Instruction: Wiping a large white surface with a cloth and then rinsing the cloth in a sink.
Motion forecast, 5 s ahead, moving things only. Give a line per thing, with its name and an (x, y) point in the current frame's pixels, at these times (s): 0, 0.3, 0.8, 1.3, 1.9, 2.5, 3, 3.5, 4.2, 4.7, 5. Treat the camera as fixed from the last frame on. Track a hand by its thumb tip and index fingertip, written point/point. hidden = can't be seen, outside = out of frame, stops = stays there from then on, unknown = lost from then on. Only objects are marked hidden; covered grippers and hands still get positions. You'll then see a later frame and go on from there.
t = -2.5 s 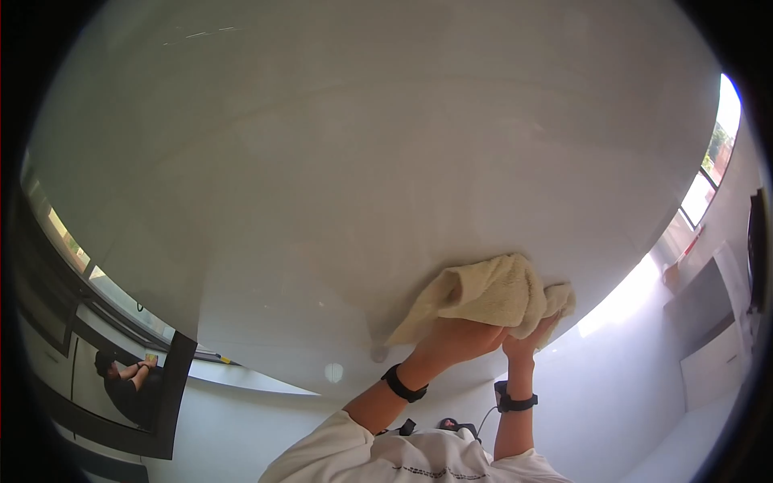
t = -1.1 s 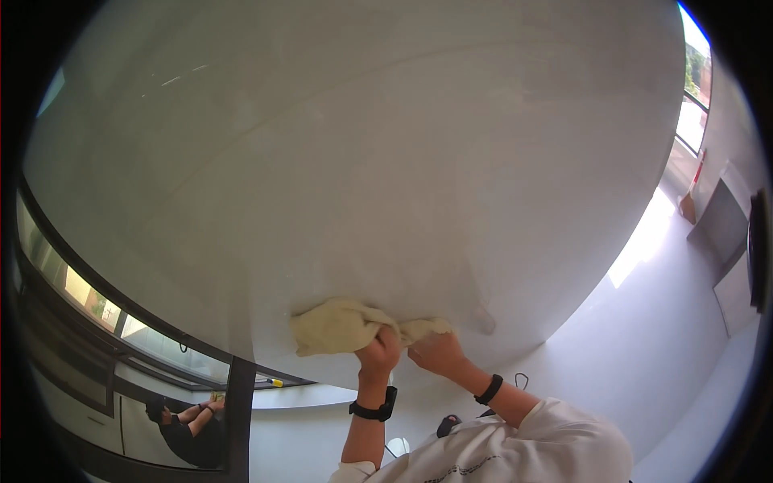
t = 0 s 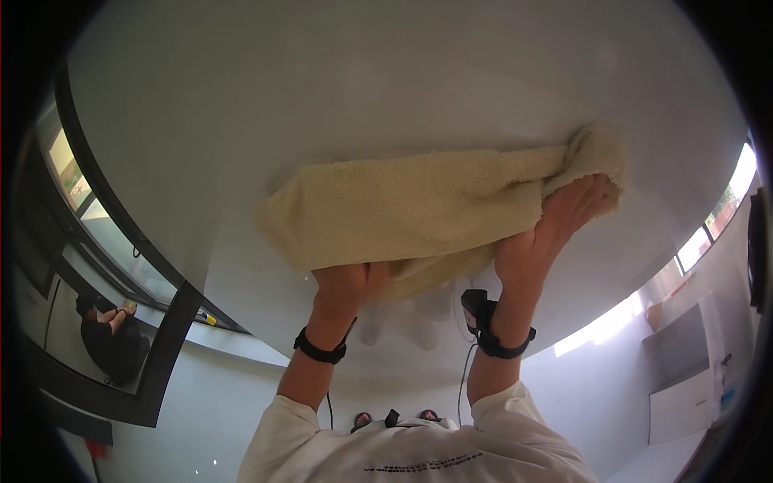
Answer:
pale yellow cloth: (435, 205) (264, 247) (299, 242) (561, 221) (513, 236) (418, 255) (585, 244) (492, 273) (571, 226) (519, 324) (568, 258)
left hand: (379, 243)/(373, 221) (286, 265)/(269, 250) (286, 218)/(259, 195) (572, 242)/(566, 207) (545, 311)/(543, 288) (350, 264)/(332, 240) (550, 250)/(550, 222) (473, 318)/(474, 298) (565, 252)/(571, 228) (505, 340)/(510, 326) (545, 284)/(542, 268)
right hand: (518, 195)/(586, 162) (289, 251)/(259, 213) (355, 278)/(344, 251) (576, 266)/(602, 256) (544, 256)/(533, 219) (489, 270)/(474, 251) (618, 240)/(648, 212) (527, 274)/(530, 249) (571, 261)/(603, 229) (518, 322)/(545, 305) (582, 271)/(611, 245)

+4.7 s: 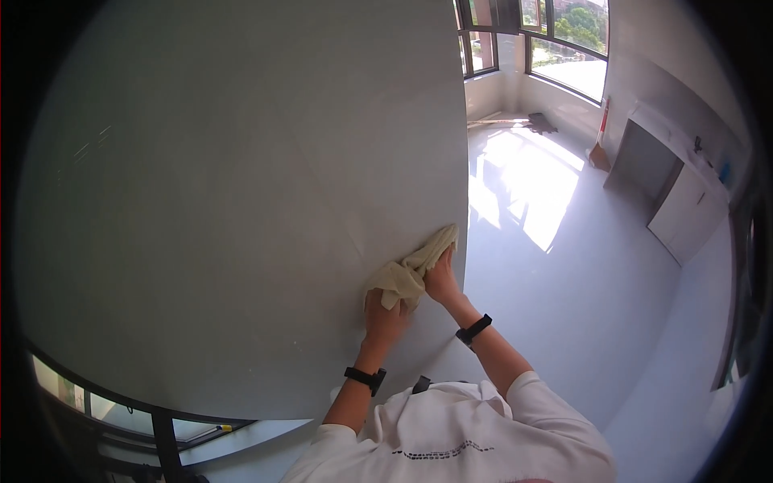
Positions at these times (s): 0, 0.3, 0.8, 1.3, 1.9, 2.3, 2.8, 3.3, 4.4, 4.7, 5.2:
pale yellow cloth: (408, 274) (359, 187) (436, 270) (371, 215) (383, 228) (409, 239) (423, 262) (401, 253) (414, 257) (417, 268) (439, 300)
left hand: (404, 299)/(398, 284) (340, 235)/(326, 223) (409, 306)/(402, 287) (362, 257)/(339, 244) (361, 230)/(330, 227) (399, 249)/(383, 232) (428, 257)/(409, 244) (395, 254)/(377, 251) (396, 283)/(384, 272) (386, 295)/(373, 285) (421, 324)/(414, 317)
right hand: (411, 272)/(424, 238) (407, 183)/(415, 132) (462, 255)/(462, 238) (437, 194)/(436, 178) (444, 222)/(458, 170) (471, 247)/(463, 221) (457, 248)/(451, 234) (449, 238)/(440, 219) (461, 246)/(451, 222) unknown

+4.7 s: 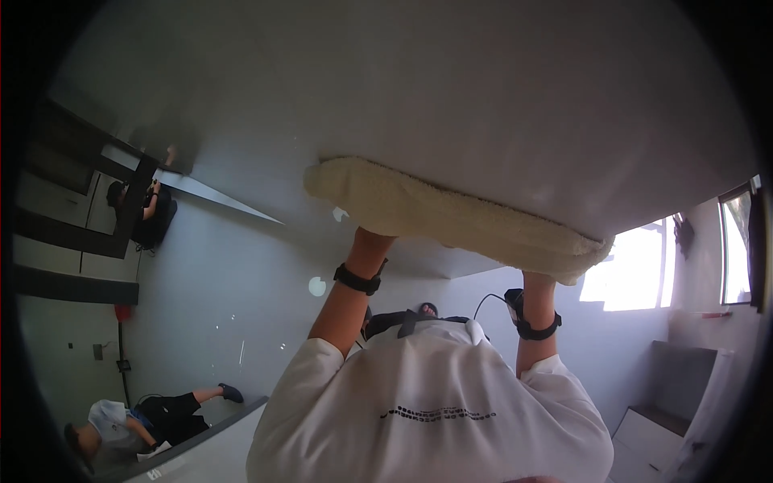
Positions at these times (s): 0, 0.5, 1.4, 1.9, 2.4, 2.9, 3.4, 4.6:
pale yellow cloth: (457, 220) (452, 256) (476, 230) (458, 257) (466, 209) (470, 236) (481, 224) (460, 247)
left hand: (404, 209)/(403, 190) (416, 256)/(418, 244) (432, 219)/(421, 198) (406, 259)/(403, 248) (403, 170)/(369, 154) (421, 217)/(405, 202) (402, 175)/(402, 167) (407, 220)/(409, 222)

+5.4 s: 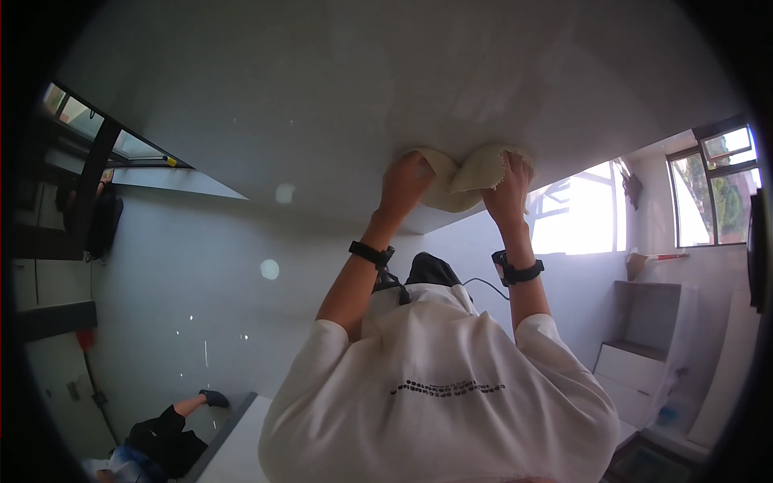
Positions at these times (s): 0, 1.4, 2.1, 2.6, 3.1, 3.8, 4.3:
pale yellow cloth: (461, 179) (432, 158) (465, 181) (488, 151) (490, 152) (486, 155) (462, 145)
left hand: (432, 167)/(426, 159) (395, 156)/(378, 136) (432, 189)/(428, 166) (433, 128)/(424, 108) (434, 127)/(431, 120) (445, 135)/(446, 123) (430, 128)/(420, 104)
right hand: (485, 176)/(496, 151) (464, 168)/(484, 143) (487, 182)/(507, 162) (513, 153)/(548, 139) (533, 169)/(550, 154) (497, 159)/(516, 143) (490, 153)/(503, 142)

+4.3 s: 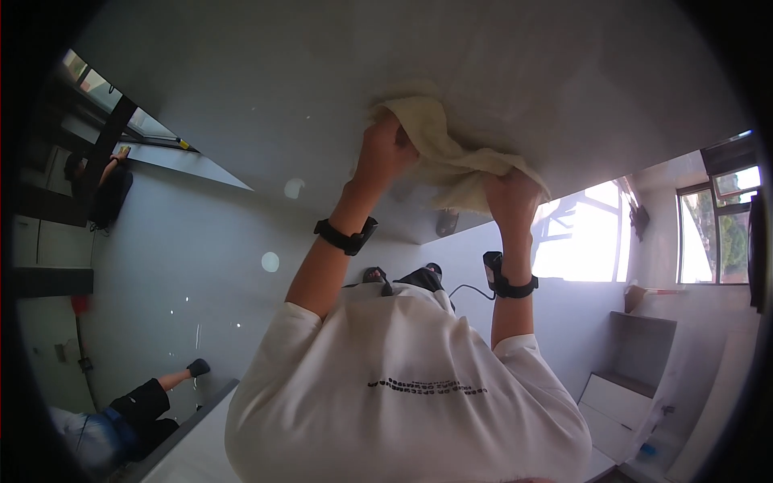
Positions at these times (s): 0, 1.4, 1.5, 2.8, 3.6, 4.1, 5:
pale yellow cloth: (457, 157) (377, 147) (385, 165) (321, 134) (286, 83) (331, 171) (380, 111)
left hand: (425, 137)/(418, 112) (377, 132)/(351, 112) (374, 148)/(352, 130) (302, 139)/(295, 119) (257, 89)/(253, 72) (313, 183)/(302, 169) (341, 109)/(346, 92)
right hand: (486, 167)/(501, 158) (429, 176)/(423, 171) (436, 183)/(429, 178) (357, 131)/(369, 122) (370, 76)/(363, 75) (351, 160)/(361, 158) (496, 130)/(499, 132)

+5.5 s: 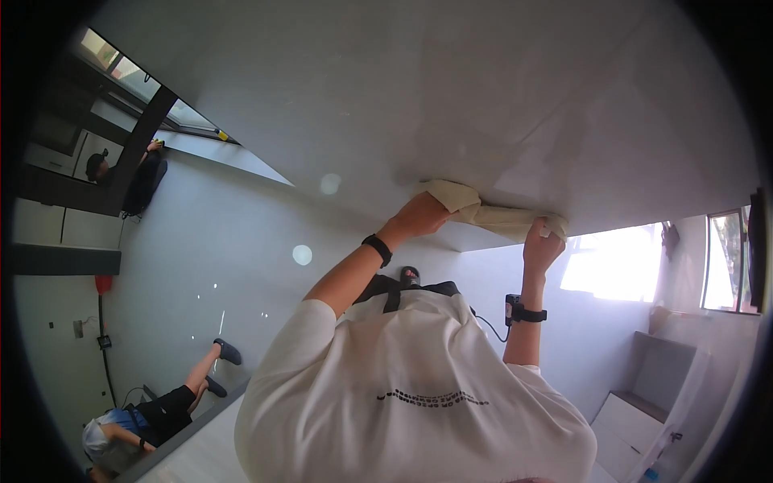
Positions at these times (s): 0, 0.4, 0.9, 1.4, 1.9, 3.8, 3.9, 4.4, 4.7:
pale yellow cloth: (489, 214) (491, 194) (512, 216) (520, 175) (477, 227) (338, 149) (315, 121) (285, 73) (335, 124)
left hand: (447, 220)/(461, 206) (460, 194)/(472, 179) (450, 210)/(459, 201) (501, 159)/(509, 139) (420, 226)/(431, 216) (312, 166)/(314, 157) (293, 135)/(293, 123) (281, 70)/(277, 54) (326, 151)/(336, 136)
right hand: (544, 218)/(545, 215) (551, 224)/(550, 220) (571, 227)/(571, 224) (576, 221)/(576, 221) (528, 231)/(529, 240) (368, 145)/(373, 153) (348, 114)/(356, 109) (320, 45)/(338, 30) (343, 99)/(351, 86)

